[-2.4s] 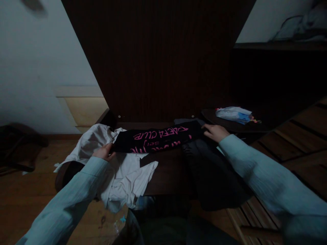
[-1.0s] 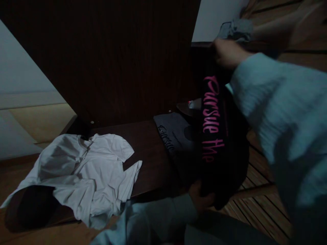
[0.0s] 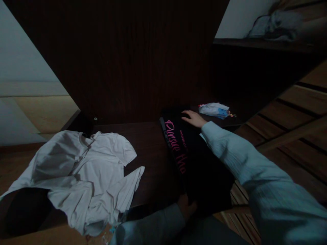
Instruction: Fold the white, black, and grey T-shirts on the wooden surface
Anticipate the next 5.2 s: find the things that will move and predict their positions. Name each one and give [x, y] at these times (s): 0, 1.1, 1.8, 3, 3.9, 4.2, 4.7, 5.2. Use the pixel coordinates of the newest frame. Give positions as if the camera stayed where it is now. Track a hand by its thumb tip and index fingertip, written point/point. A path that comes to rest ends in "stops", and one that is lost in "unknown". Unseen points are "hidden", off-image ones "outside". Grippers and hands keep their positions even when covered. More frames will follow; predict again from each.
black T-shirt with pink lettering: [197, 160] [186, 162] [191, 168] stops
white T-shirt: [84, 177] [84, 177] [84, 177] [102, 193] [91, 189] [148, 180] [159, 169] [159, 171]
right hand: [181, 120]/[180, 116] [173, 126]/[175, 123] [174, 126]/[175, 124] [127, 145]/[128, 139] [157, 121]/[157, 121] [182, 118]/[184, 117] [173, 131]/[171, 130] [178, 129]/[178, 124]

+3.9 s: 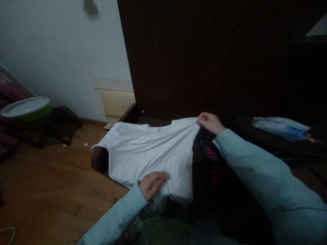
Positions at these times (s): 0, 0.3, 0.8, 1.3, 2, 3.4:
white T-shirt: [153, 157] [198, 168] [194, 168] [192, 170] [185, 165] [187, 161]
left hand: [163, 181]/[166, 183] [174, 171]/[177, 172] [178, 142]/[180, 141] [182, 140]/[183, 138] [163, 130]/[163, 128] [157, 134]/[158, 133]
right hand: [198, 122]/[198, 122] [229, 125]/[231, 124] [210, 136]/[208, 135] [217, 136]/[219, 131] [203, 128]/[204, 127] [208, 128]/[208, 125]

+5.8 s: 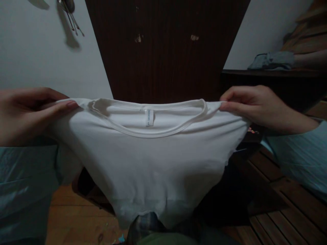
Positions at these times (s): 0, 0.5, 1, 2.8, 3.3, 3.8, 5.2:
white T-shirt: [151, 163] [157, 171] [166, 157] [167, 168] [167, 169] hidden [167, 169]
right hand: [219, 107]/[218, 109] [232, 125]/[227, 130] [225, 89]/[225, 88] [193, 127]/[193, 126] [178, 136]/[178, 136] [208, 133]/[206, 133] [188, 133]/[188, 131]

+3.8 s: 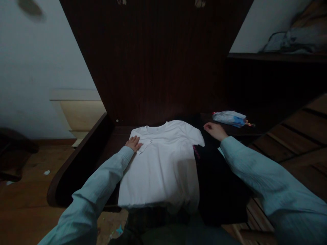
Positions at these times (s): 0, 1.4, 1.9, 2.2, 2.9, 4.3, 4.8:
right hand: [204, 129]/[203, 129] [184, 130]/[184, 127] [178, 131]/[183, 128] [181, 131]/[182, 129] [175, 127]/[172, 120] [199, 123]/[200, 123] [185, 122]/[184, 120]

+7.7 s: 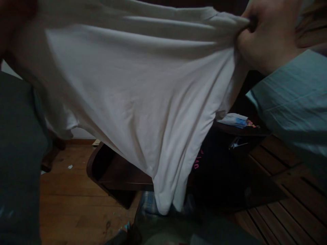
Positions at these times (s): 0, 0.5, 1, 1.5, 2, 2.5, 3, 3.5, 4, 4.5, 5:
white T-shirt: [146, 95] [153, 113] [161, 131] [159, 162] [157, 158] [156, 162] [156, 163] [155, 159] [155, 158] [154, 157] [157, 157]

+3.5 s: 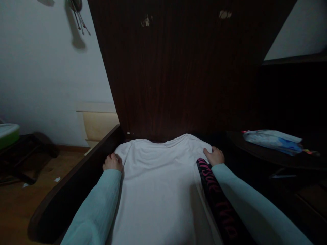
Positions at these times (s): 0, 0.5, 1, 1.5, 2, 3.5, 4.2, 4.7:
left hand: [118, 157]/[114, 156] [121, 159]/[112, 157] [118, 158]/[111, 157] [135, 147]/[133, 142] [135, 154]/[134, 154] [142, 160]/[146, 157] [143, 162]/[143, 154] [143, 161]/[143, 155]
right hand: [204, 149]/[207, 151] [197, 143]/[197, 142] [185, 142]/[183, 147] [186, 142]/[184, 149] [182, 149]/[180, 150] [179, 163]/[172, 159] [174, 163]/[172, 155] [177, 158]/[174, 156]

